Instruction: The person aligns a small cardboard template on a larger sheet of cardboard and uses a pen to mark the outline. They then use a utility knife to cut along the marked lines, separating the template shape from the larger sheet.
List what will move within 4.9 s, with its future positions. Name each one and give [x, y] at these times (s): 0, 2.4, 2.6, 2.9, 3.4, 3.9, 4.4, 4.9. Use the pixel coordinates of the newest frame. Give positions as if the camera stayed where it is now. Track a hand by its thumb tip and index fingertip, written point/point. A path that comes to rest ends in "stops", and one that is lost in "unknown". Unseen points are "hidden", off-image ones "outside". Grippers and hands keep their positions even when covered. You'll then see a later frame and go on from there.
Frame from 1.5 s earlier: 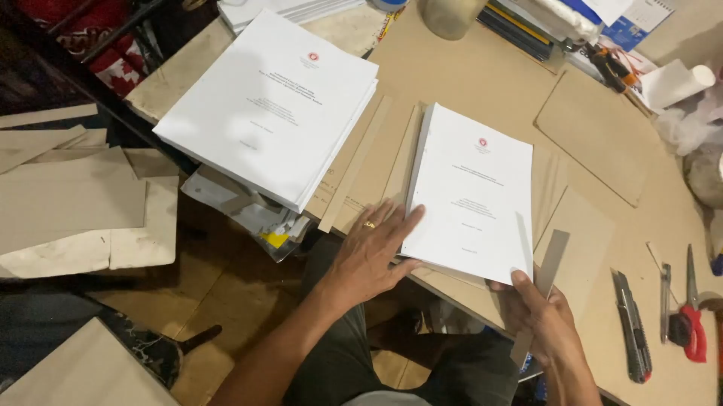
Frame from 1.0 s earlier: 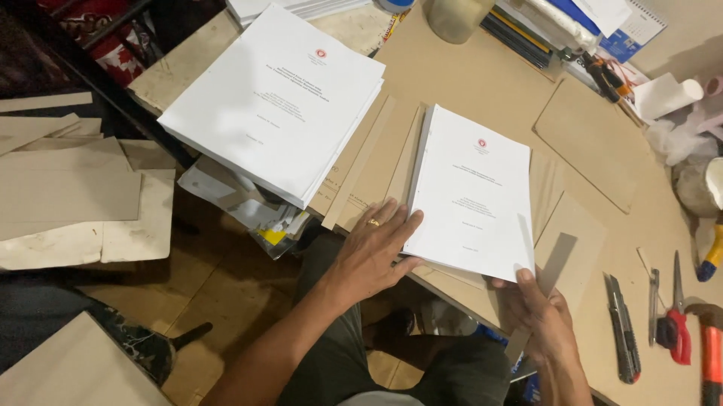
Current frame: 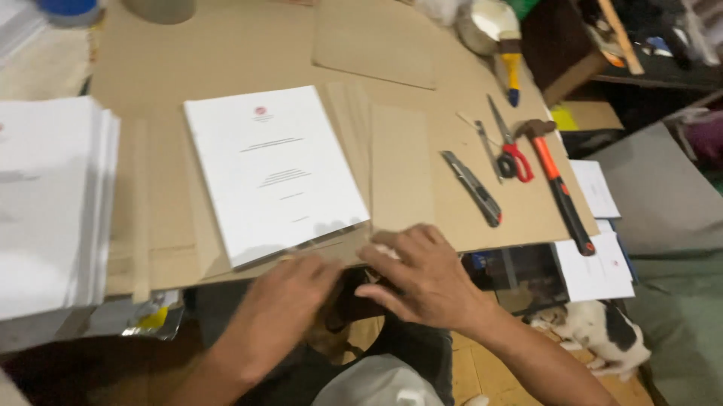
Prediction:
cardboard template strip with pen marks: [378, 253] [183, 150] [106, 150] [235, 176] [237, 174] [240, 175] [391, 245] [349, 186]
ballpoint pen: [489, 151] hidden [499, 169] [396, 214] [342, 212] [476, 169] [479, 155] [479, 155]
left hand: [325, 318]/[341, 267] [219, 181]/[206, 177] [207, 179]/[200, 186] [270, 217]/[271, 210] [272, 216]/[272, 206] [269, 217]/[268, 217] [377, 244]/[373, 261] [216, 180]/[181, 183]

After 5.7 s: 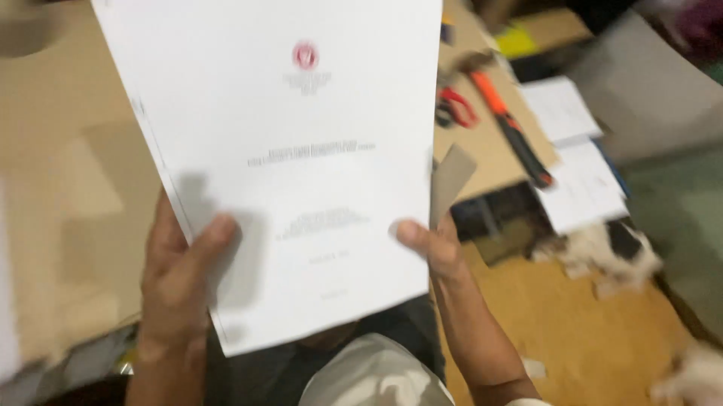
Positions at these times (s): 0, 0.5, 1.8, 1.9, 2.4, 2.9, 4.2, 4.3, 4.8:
white printed document with red logo: [299, 152] [609, 288] hidden hidden hidden hidden hidden hidden hidden
cardboard template strip with pen marks: [444, 194] [655, 328] [473, 220] [459, 212] [340, 164] [468, 152] [348, 221] [346, 217] [349, 185]
narrow rectangular cardboard panel: [310, 146] [310, 146] [310, 146] [310, 146] [310, 146] [407, 133] [257, 163] [256, 163] [245, 154]
large cardboard sheet: hidden [166, 195] [166, 195] [165, 187] [147, 205] [132, 203] stops
left hand: [234, 222]/[215, 165] [458, 282]/[448, 249] [271, 217]/[265, 199] [279, 222]/[265, 192] [251, 241]/[238, 213] [313, 228]/[289, 191] [290, 240]/[278, 213] [292, 235]/[281, 208] [223, 214]/[200, 181]
right hand: [403, 224]/[397, 178] [619, 306]/[612, 305] unknown

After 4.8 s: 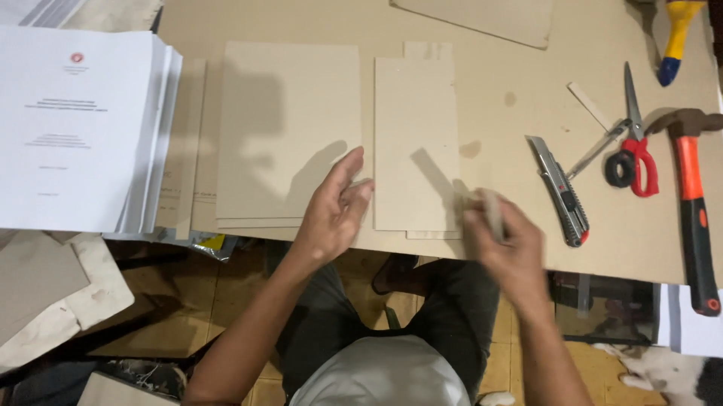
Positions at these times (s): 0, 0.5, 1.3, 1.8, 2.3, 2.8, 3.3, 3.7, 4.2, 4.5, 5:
cardboard template strip with pen marks: [495, 220] [516, 196] [522, 253] [457, 324] [532, 288] [551, 298] [471, 291] [484, 274] [482, 281] [496, 274] [537, 228]
narrow rectangular cardboard panel: [416, 144] [469, 137] [473, 171] [458, 238] [402, 184] [413, 199] [400, 195] [427, 164] [440, 162] [419, 150] [411, 140]
left hand: [367, 194]/[358, 149] [418, 217]/[423, 191] [401, 229]/[398, 179] [460, 245]/[432, 168] [370, 177]/[375, 168] [325, 154]/[360, 141] [384, 172]/[357, 124] [387, 164]/[374, 102] [399, 181]/[401, 116] [386, 158]/[374, 108] [388, 129]/[372, 99]
right hand: [465, 220]/[477, 194] [485, 205]/[494, 188] [492, 237]/[490, 237] [482, 240]/[464, 260] [500, 271]/[495, 249] [521, 280]/[509, 262] [439, 282]/[439, 273] [450, 267]/[451, 251] [450, 274]/[454, 255] [461, 266]/[466, 245] [506, 228]/[526, 205]

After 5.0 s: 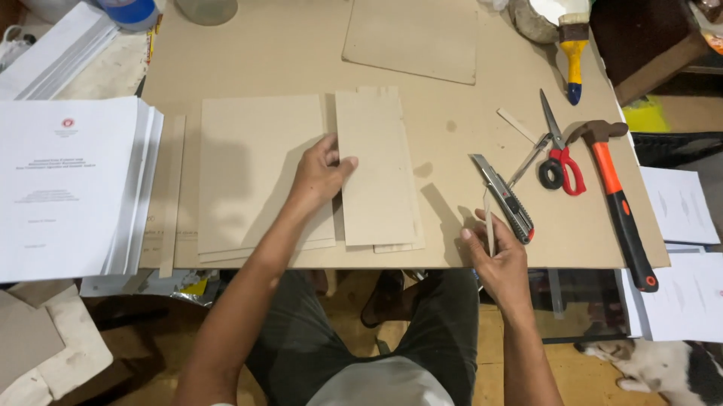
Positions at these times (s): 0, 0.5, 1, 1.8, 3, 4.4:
cardboard template strip with pen marks: [489, 229] [471, 213] [429, 217] [446, 212] [465, 214] [442, 209]
ballpoint pen: [529, 160] [529, 160] [529, 160] [529, 160] [529, 160] [567, 146]
large cardboard sheet: [264, 173] [264, 173] [264, 173] [264, 173] [262, 161] [299, 176]
left hand: [352, 158]/[337, 135] [377, 249]/[372, 204] [376, 242]/[366, 214] [383, 245]/[365, 215] [241, 200]/[198, 191] [389, 221]/[391, 216]
right hand: [463, 232]/[479, 211] [460, 225]/[468, 192] [423, 231]/[419, 197] [433, 224]/[437, 198] [436, 225]/[423, 205] [551, 147]/[555, 125]

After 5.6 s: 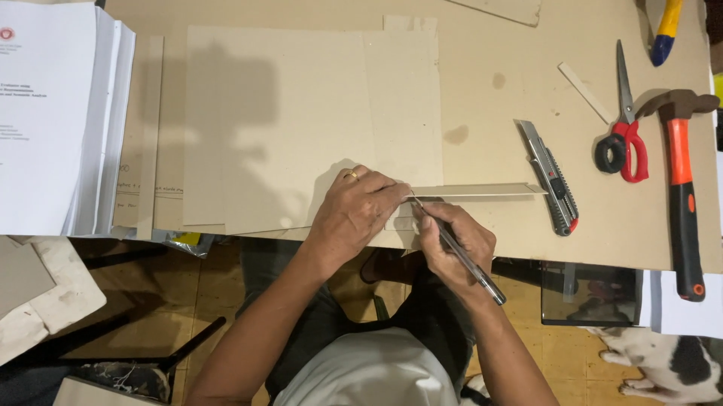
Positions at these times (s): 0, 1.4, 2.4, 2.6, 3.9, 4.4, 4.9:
cardboard template strip with pen marks: [469, 191] [471, 189] [456, 223] [438, 224] [493, 204] [492, 190] [493, 192]
ballpoint pen: [459, 251] [460, 247] [631, 112] stops
left hand: [403, 195]/[403, 199] [402, 194]/[406, 195] [408, 213]/[407, 213] [384, 218]/[389, 213] [283, 168]/[215, 121] [274, 162]/[221, 130] [274, 162]/[221, 128]
right hand: [426, 214]/[423, 206] [429, 212]/[424, 205] [438, 210]/[436, 182] [418, 227]/[418, 200] [459, 210]/[455, 186] stops

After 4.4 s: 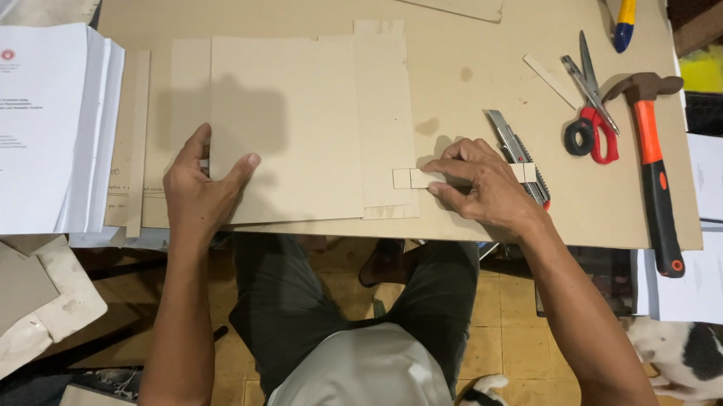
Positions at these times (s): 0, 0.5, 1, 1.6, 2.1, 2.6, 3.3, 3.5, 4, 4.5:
large cardboard sheet: [285, 129] [285, 129] [318, 121] stops
left hand: [253, 158]/[204, 131] [254, 159]/[204, 130] [288, 155]/[235, 118] [288, 146]/[238, 116] [289, 149]/[239, 118] [310, 166]/[255, 120] [308, 164]/[253, 119] [306, 166]/[252, 121] [305, 164]/[252, 120] [314, 175]/[254, 120]

